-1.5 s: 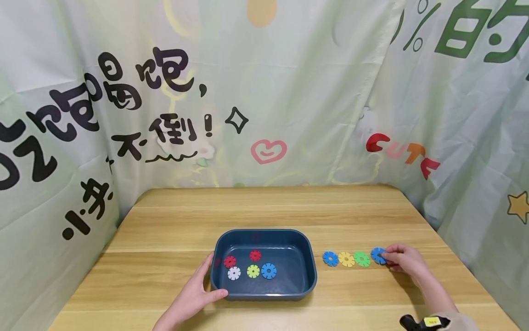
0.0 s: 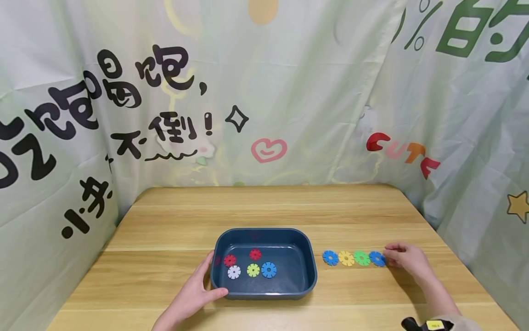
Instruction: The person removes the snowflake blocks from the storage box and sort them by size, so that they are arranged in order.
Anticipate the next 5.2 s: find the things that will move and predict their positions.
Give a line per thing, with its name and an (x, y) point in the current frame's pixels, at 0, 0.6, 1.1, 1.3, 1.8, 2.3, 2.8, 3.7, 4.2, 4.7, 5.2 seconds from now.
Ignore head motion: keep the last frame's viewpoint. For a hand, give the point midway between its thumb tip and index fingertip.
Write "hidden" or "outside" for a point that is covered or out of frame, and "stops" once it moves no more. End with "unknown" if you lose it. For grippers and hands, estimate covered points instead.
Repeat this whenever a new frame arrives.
light blue snowflake block: (269, 269) (269, 269) (269, 269) (269, 269) (269, 269) (268, 270) (269, 271) (293, 236) (331, 224) (366, 229) (385, 243)
right hand: (391, 253) (361, 231) (320, 227) (306, 233) (278, 251) (269, 267) (273, 274) (299, 234) (339, 223) (375, 228) (393, 244)

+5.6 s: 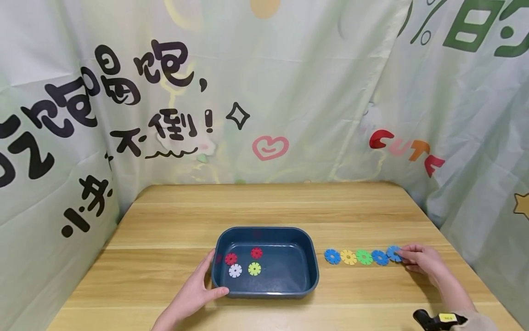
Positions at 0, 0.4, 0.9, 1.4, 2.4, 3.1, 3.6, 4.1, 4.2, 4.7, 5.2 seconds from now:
right hand: (404, 254) (408, 257) (407, 258) (407, 251) (347, 226) (284, 241) (260, 259) (257, 268) (257, 270) (260, 272) (263, 266)

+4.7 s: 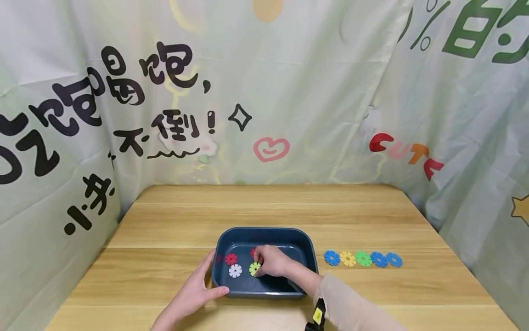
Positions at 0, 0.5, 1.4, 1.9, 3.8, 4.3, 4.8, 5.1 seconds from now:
yellow-green snowflake block: (255, 269) (258, 268) (285, 244) (321, 235) (407, 257) stops
right hand: (260, 272) (264, 267) (292, 243) (330, 234) (417, 259) (420, 263) unknown

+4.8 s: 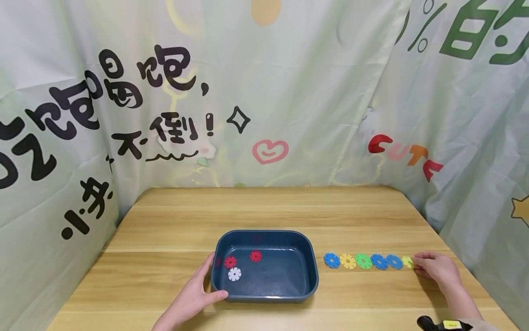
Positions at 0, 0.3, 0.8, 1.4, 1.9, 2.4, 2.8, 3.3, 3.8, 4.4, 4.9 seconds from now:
red snowflake block: (255, 257) (255, 257) (255, 257) (255, 257) (255, 257) (255, 257) (256, 257) (254, 260) (255, 263) (263, 258) (288, 242)

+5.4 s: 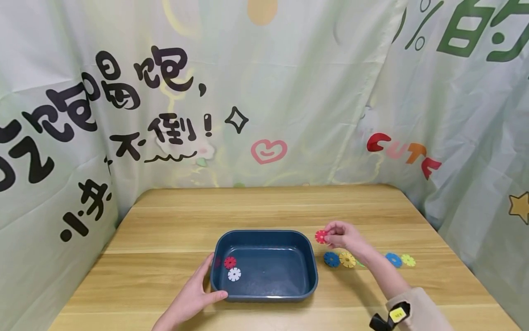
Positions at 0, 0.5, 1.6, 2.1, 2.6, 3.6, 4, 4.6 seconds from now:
red snowflake block: (322, 237) (367, 238) hidden hidden hidden (420, 260) stops
right hand: (330, 237) (373, 238) unknown

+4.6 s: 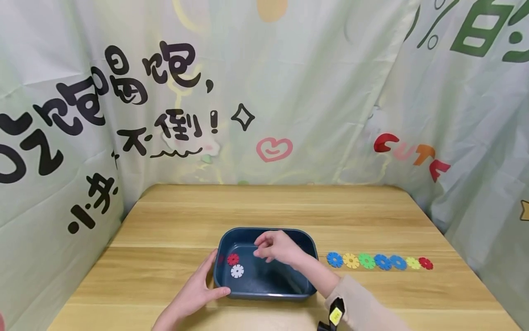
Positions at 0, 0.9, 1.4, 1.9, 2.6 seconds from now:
white snowflake block: (237, 271) (237, 271) (238, 271) (241, 274) (271, 249)
right hand: (259, 251) (243, 271) (242, 273) (247, 274) (277, 249)

